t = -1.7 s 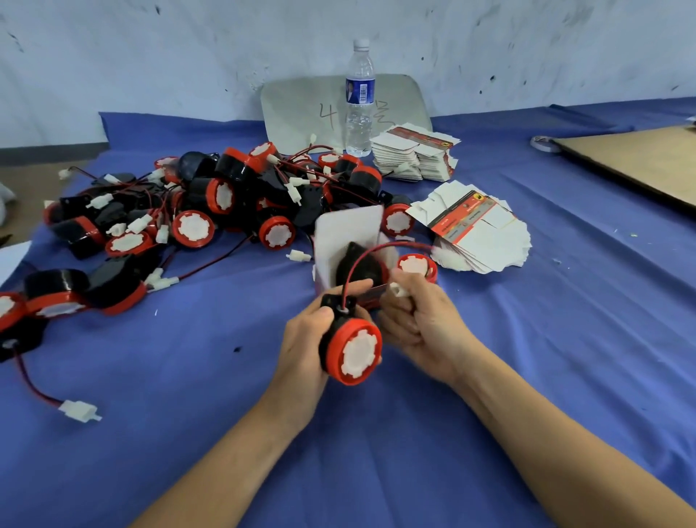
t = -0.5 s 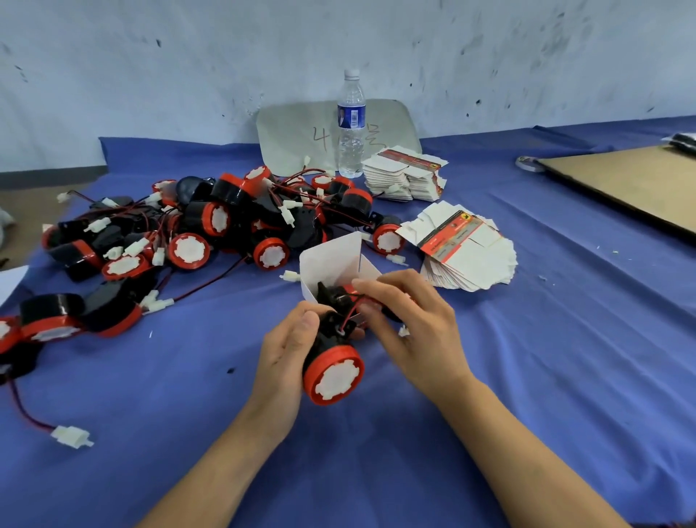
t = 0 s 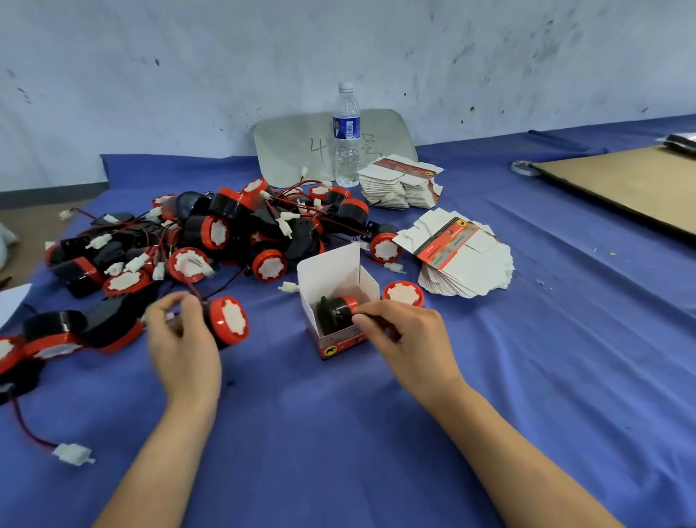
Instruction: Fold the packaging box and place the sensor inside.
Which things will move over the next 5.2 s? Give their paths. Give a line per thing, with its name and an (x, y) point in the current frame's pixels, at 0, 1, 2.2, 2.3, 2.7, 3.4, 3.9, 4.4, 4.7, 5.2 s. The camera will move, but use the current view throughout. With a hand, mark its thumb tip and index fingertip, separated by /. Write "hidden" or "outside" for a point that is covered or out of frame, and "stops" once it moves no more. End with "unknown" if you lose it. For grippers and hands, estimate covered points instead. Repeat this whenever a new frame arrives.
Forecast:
red and black round sensor with wire: (221, 322) (249, 318) stops
red and black round sensor with wire: (338, 312) (301, 339) (341, 328) (342, 329) (340, 332) (333, 315) (332, 315) (332, 312) (331, 309) (341, 311)
red and white packaging box: (339, 318) (339, 318) (340, 345) (339, 347) (339, 344) (340, 318) (345, 316) (343, 312) (347, 307) (348, 302)
left hand: (183, 295)/(185, 289) (301, 355)/(301, 308) (366, 374)/(333, 287) (368, 372)/(344, 289) (364, 374)/(338, 286) (322, 346)/(348, 307) (334, 345)/(349, 314) (341, 351)/(350, 306) (345, 356)/(342, 298) (379, 356)/(365, 311)
right hand: (356, 314)/(353, 311) (317, 340)/(317, 301) (323, 333)/(340, 311) (328, 329)/(336, 317) (330, 353)/(348, 328) (374, 332)/(346, 301) (389, 314)/(380, 311) (361, 302)/(357, 313) (349, 305)/(361, 324) (358, 294)/(356, 275)

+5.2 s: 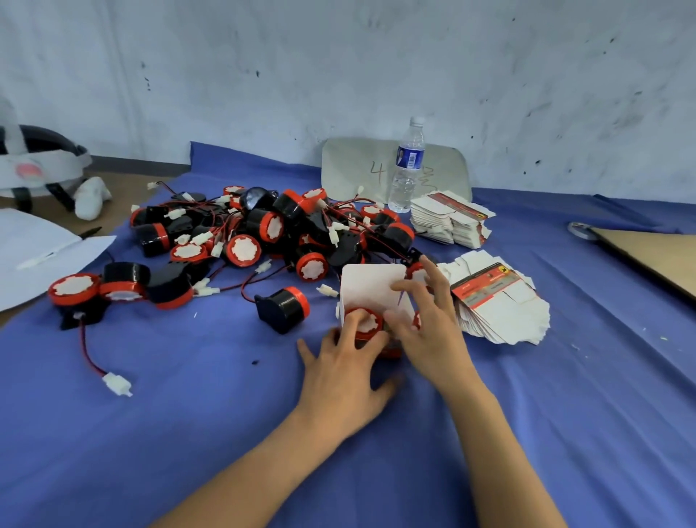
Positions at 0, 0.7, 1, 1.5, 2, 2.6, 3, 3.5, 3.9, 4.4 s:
red and white packaging box: (376, 316) (373, 314) (371, 311) (365, 313) (368, 320) (374, 322) (388, 350) (374, 335) (361, 330) (365, 316)
left hand: (395, 375)/(390, 329) (393, 350)/(387, 325) (397, 351)/(396, 325) (383, 352)/(388, 319) (389, 346)/(395, 334) (383, 345)/(361, 278) (418, 369)/(416, 345) (396, 353)/(382, 341) (385, 350)/(344, 282) (366, 353)/(348, 280)
right hand: (388, 311)/(390, 293) (394, 305)/(400, 280) (388, 304)/(409, 263) (398, 294)/(382, 293) (385, 320)/(379, 284) (382, 318)/(386, 280) (386, 287)/(393, 314) (370, 310)/(362, 294) (358, 319)/(347, 300) (349, 338)/(338, 294)

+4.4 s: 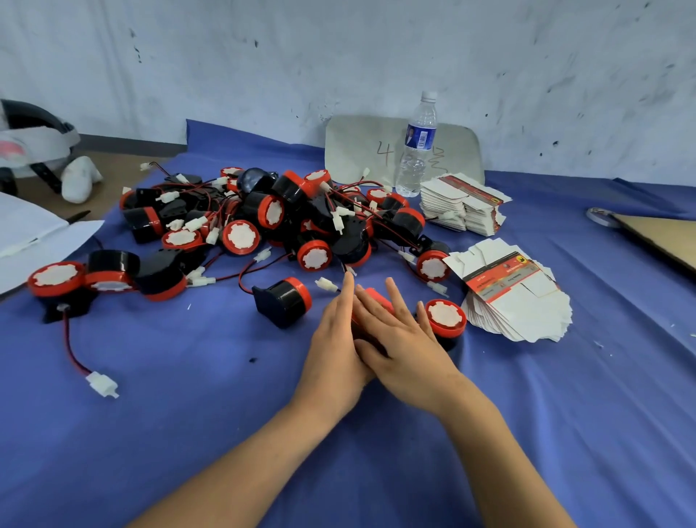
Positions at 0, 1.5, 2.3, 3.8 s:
red and white packaging box: (372, 310) (376, 317) (380, 346) hidden
left hand: (372, 349)/(354, 272) (367, 297)/(346, 253) (373, 320)/(378, 324) (359, 299)/(388, 315)
right hand: (355, 334)/(343, 287) (371, 301)/(381, 280) (387, 325)/(386, 320) outside

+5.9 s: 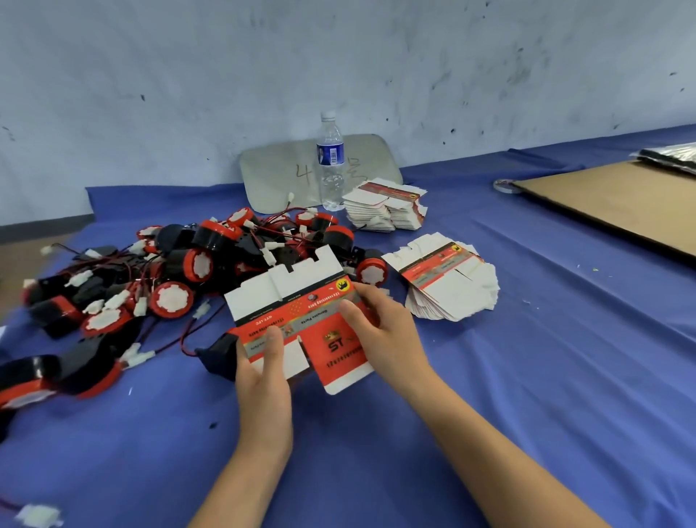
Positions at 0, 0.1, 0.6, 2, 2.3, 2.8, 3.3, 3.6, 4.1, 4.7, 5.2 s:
red and white packaging box: (299, 318) (296, 319) (297, 313) (294, 327) (296, 331) (323, 342) (324, 350) (327, 351) (328, 353) (332, 355) (331, 360)
left hand: (280, 322)/(277, 306) (277, 325)/(278, 309) (288, 329)/(295, 307) (273, 329)/(249, 310) (239, 331)/(242, 312) (332, 344)/(247, 287) (346, 366)/(268, 286) (350, 363)/(272, 284) (343, 370)/(276, 288) (357, 374)/(291, 290) (347, 361)/(287, 284)
right hand: (340, 300)/(334, 288) (344, 305)/(335, 290) (327, 304)/(325, 289) (327, 320)/(310, 307) (320, 304)/(299, 306) (330, 308)/(325, 259) (349, 287)/(302, 289) (336, 301)/(294, 308) (326, 335)/(286, 312) (335, 332)/(293, 296) (312, 328)/(303, 346)

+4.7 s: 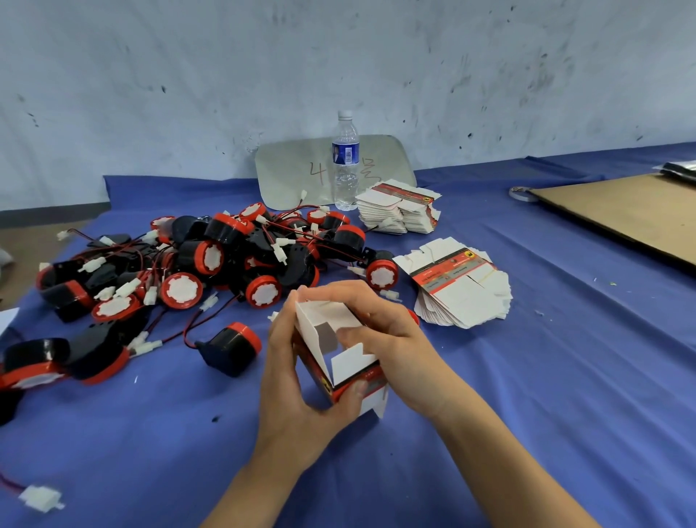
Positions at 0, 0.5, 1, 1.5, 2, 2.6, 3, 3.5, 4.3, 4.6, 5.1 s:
red and black round sensor with wire: (231, 349) (231, 349) (231, 349) (231, 349) (231, 349) (231, 349) (231, 349) (231, 349) (198, 312) (266, 321) (283, 356)
red and white packaging box: (339, 355) (336, 362) (336, 358) (349, 351) (333, 351) (337, 356) (342, 349) (343, 344) (315, 409) stops
left hand: (363, 377)/(302, 287) (354, 362)/(298, 281) (358, 374)/(300, 304) (361, 357)/(342, 299) (352, 361)/(336, 345) (354, 366)/(326, 328) (307, 338)/(290, 291) (304, 322)/(311, 352) (225, 304)/(203, 288) (281, 326)/(267, 276) (291, 366)/(302, 336)
right hand: (343, 332)/(303, 293) (322, 327)/(310, 344) (320, 340)/(315, 343) (350, 310)/(335, 279) (364, 288)/(342, 261) (364, 290)/(346, 252) (333, 298)/(320, 315) (357, 288)/(316, 338) (346, 297)/(319, 331) (354, 288)/(355, 253) (354, 297)/(343, 314)

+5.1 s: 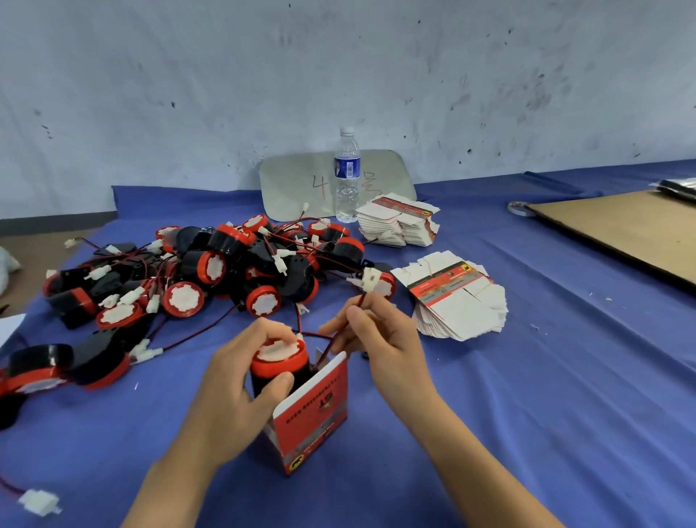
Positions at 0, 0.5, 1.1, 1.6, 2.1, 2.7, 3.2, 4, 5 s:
red and black round sensor with wire: (280, 365) (286, 395) hidden hidden hidden hidden hidden hidden hidden
red and white packaging box: (309, 415) (309, 415) (321, 424) (323, 429) (320, 421) (317, 429) (305, 430) (304, 429) (273, 371)
left hand: (287, 375)/(298, 346) (328, 386)/(338, 395) (327, 374)/(338, 393) (328, 356)/(333, 378) (300, 346)/(344, 387) (313, 350)/(341, 397) (332, 364)/(341, 391) (351, 398)/(353, 387) (295, 354)/(289, 349)
right hand: (350, 308)/(339, 325) (338, 317)/(337, 334) (357, 302)/(351, 288) (352, 309)/(344, 301) (333, 357)/(318, 339) (341, 383)/(337, 379) (347, 381)/(366, 372) (351, 347)/(355, 400) (276, 358)/(275, 335)

